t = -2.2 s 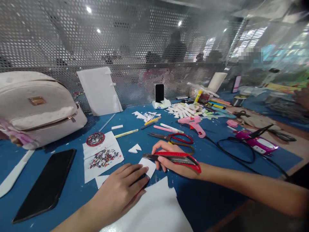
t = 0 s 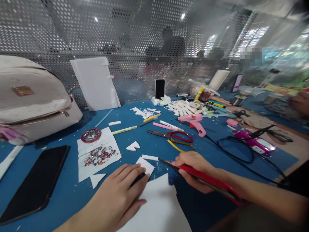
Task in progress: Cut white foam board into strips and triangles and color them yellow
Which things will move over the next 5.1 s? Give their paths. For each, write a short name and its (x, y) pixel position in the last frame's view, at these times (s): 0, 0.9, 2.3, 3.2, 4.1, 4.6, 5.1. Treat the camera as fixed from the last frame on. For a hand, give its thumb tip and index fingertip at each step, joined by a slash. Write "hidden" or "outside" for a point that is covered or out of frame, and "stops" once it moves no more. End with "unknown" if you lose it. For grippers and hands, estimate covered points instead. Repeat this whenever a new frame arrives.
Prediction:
red utility knife: (203, 179) (173, 167) (198, 198) (185, 145) (192, 142) (188, 148) (187, 141)
large white foam board sheet: (159, 209) (159, 209) (159, 209) (159, 209) (159, 209) (145, 205) (134, 201)
white foam strip: (150, 157) (150, 157) (150, 157) (156, 162) (147, 142) stops
white foam strip: hidden hidden (147, 163) (152, 165) (146, 146) stops
white foam strip: hidden hidden hidden (149, 177) (146, 157) stops
left hand: (144, 198)/(151, 178) (143, 196)/(148, 177) (140, 191)/(150, 178) (140, 168)/(152, 156) (139, 163)/(143, 151) unknown
right hand: (179, 172)/(175, 171) (152, 164)/(151, 160) (173, 191)/(176, 190) (171, 139)/(169, 138) (180, 134)/(177, 134) (174, 143)/(170, 142) (174, 136)/(172, 137)

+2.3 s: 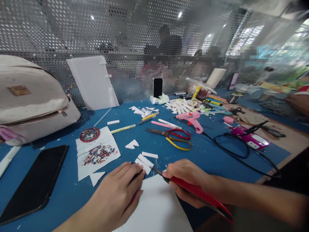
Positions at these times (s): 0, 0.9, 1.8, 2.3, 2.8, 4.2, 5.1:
red utility knife: (196, 192) (183, 141) (190, 138) (186, 145) (185, 138) (218, 202) (227, 209)
large white foam board sheet: (157, 208) (157, 208) (157, 208) (143, 201) (133, 196) (129, 191) (129, 190)
white foam strip: (150, 155) (154, 157) (144, 138) stops
white foam strip: (146, 160) (150, 162) (143, 141) stops
white foam strip: hidden (144, 167) (140, 148) stops
left hand: (139, 188)/(150, 175) (140, 165)/(151, 153) (138, 160)/(142, 149) unknown
right hand: (171, 186)/(175, 185) (169, 135)/(167, 136) (178, 131)/(175, 131) (172, 140)/(169, 139) (172, 133)/(170, 134) (178, 182)/(182, 184) (183, 184)/(187, 189)

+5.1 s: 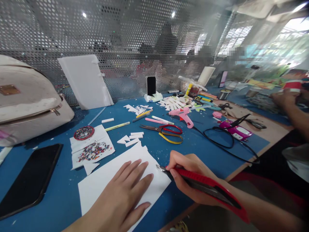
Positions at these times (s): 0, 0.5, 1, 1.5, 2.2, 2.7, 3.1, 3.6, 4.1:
red utility knife: (205, 187) (202, 184) (203, 193) (205, 204) (209, 217) (216, 229) (210, 163) (180, 142) (180, 140)
left hand: (146, 202)/(155, 177) (145, 201)/(154, 177) (146, 201)/(155, 176) (145, 196)/(156, 175) (144, 196)/(156, 173) (143, 195)/(156, 174) (148, 215)/(160, 184) (152, 209)/(159, 179) (155, 215)/(161, 179)
right hand: (170, 170)/(173, 174) (168, 169)/(171, 171) (167, 173)/(173, 174) (177, 189)/(185, 191) (188, 203)/(197, 213) (202, 218)/(206, 230) (187, 167)/(180, 161) (174, 155)/(166, 154) (176, 160)/(166, 154)

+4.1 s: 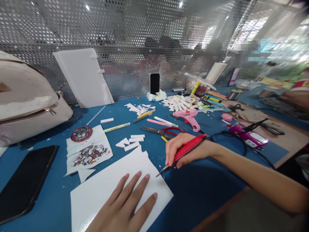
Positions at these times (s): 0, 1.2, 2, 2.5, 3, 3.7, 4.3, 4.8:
red utility knife: (186, 150) (185, 146) (204, 131) (209, 129) (176, 155) (167, 154) hidden hidden
large white foam board sheet: (121, 192) (119, 190) (122, 206) stops
white foam strip: hidden (166, 184) (157, 164) (152, 153) (134, 159) (127, 160) (130, 166) (126, 162)
left hand: outside/(162, 194) (147, 223)/(158, 194) (179, 199)/(176, 196) (157, 160)/(154, 158) (138, 163)/(133, 160) (131, 164)/(123, 166) (132, 174)/(124, 175) (126, 171)/(124, 170)
right hand: (180, 175)/(169, 166) (164, 161)/(176, 161) (183, 130)/(185, 137) (185, 126)/(184, 134) (169, 165)/(183, 163) (164, 161)/(178, 156) (131, 190)/(145, 183) (119, 177)/(135, 173)

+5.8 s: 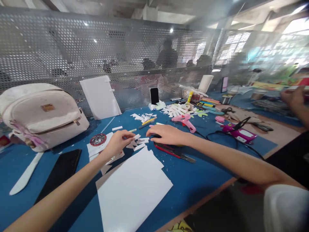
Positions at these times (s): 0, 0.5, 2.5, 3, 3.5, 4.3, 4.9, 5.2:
large white foam board sheet: (133, 190) (133, 190) (133, 100) stops
white foam strip: (143, 139) (143, 139) (143, 139) (141, 137) (142, 152) (145, 150) (143, 148) (143, 148)
white foam strip: (142, 142) (142, 142) (142, 142) (142, 139) (145, 154) stops
white foam strip: (140, 147) (140, 147) (140, 147) (142, 141) (146, 156) stops
white foam strip: (136, 138) (139, 148) (140, 148) (139, 148) (141, 167) (142, 168) (141, 160) (143, 161)
left hand: (137, 137)/(135, 137) (139, 155)/(144, 145) unknown
right hand: (152, 139)/(148, 138) (167, 158)/(159, 148) (143, 95)/(143, 86) (142, 149)/(138, 138) (145, 163)/(141, 153) (147, 143)/(144, 145) (141, 153)/(146, 157) (143, 150)/(148, 158)

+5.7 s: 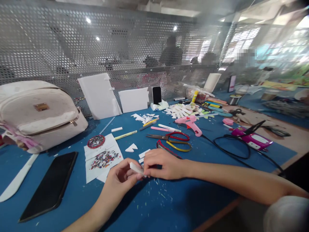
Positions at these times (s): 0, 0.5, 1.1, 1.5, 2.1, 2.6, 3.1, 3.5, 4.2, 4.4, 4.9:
white foam strip: (137, 169) (141, 180) (132, 168) (133, 169) (134, 169) (134, 169) (134, 169) stops
white foam triangle scrap: hidden hidden (137, 118) (137, 118) (135, 115) (133, 110) (130, 109) (134, 115) (131, 120) (130, 121) (122, 112)
left hand: (144, 172)/(140, 171) (147, 181)/(142, 183) (131, 170)/(135, 160) stops
right hand: (143, 175)/(149, 178) (145, 170)/(154, 175) (147, 116)/(150, 117) (143, 116)/(144, 114) (135, 116)/(136, 114) (133, 111)/(133, 108) (128, 108)/(129, 105) (134, 112)/(134, 110) (137, 117)/(129, 118) (135, 118)/(129, 119) (124, 113)/(123, 110)

